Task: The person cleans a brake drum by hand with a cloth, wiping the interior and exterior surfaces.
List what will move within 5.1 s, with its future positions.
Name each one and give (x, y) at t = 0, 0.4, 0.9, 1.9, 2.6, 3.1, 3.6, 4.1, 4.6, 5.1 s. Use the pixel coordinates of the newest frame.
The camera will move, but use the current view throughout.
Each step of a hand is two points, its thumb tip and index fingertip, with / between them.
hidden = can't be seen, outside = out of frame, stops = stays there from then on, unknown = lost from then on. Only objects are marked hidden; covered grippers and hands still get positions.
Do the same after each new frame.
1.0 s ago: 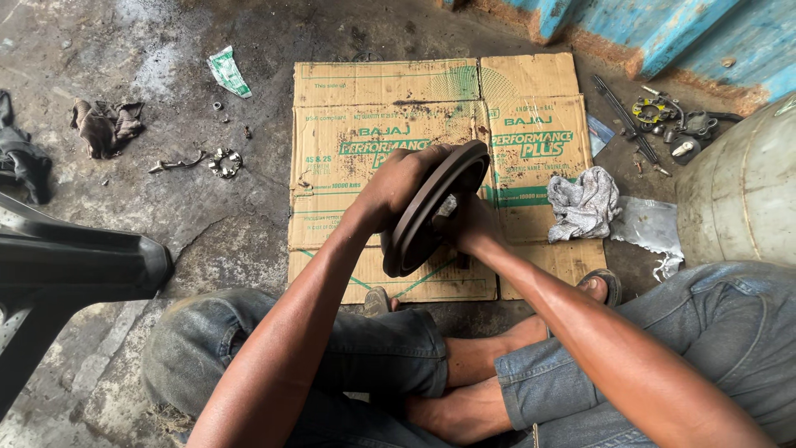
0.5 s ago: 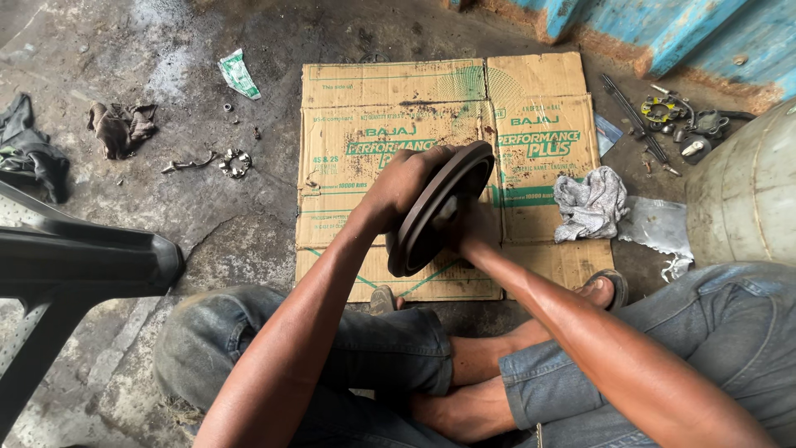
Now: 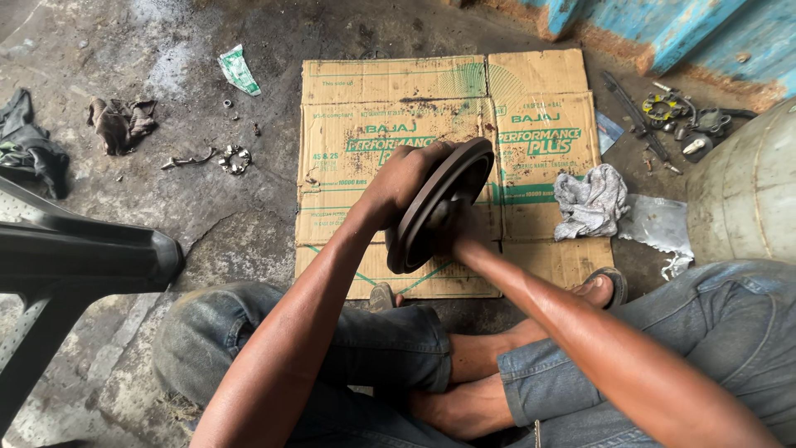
dark round metal brake drum: (439, 205) (438, 204) (438, 204) (438, 206) (423, 203) (404, 185) (414, 213) (420, 206) (436, 210) (437, 212)
small dark scrap of abrasive cloth: hidden hidden hidden hidden (475, 193) (448, 211) (457, 232) (447, 235) hidden hidden
left hand: (439, 167)/(458, 151) (443, 177)/(457, 147) (439, 166)/(456, 148) (439, 170)/(455, 150) (407, 139)/(425, 157) (365, 137)/(389, 143) (392, 144)/(410, 172) (388, 149)/(410, 156) (421, 158)/(442, 156) (425, 151)/(444, 162)
right hand: (430, 221)/(452, 200) (435, 217)/(446, 207) (433, 218)/(444, 207) (431, 218)/(440, 205) (459, 198)/(471, 199) (457, 216)/(459, 212) (450, 246)/(445, 233) (453, 253)/(460, 250) (461, 259)/(460, 255) (461, 256)/(458, 253)

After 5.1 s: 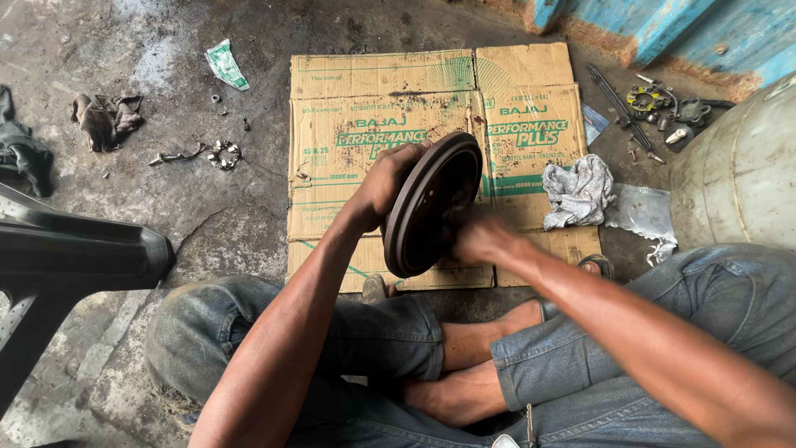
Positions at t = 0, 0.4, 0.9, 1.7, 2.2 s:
right hand: (455, 249)/(451, 247) (446, 250)/(453, 253) (452, 250)/(454, 250) (445, 245)/(445, 245) (448, 236)/(449, 228)

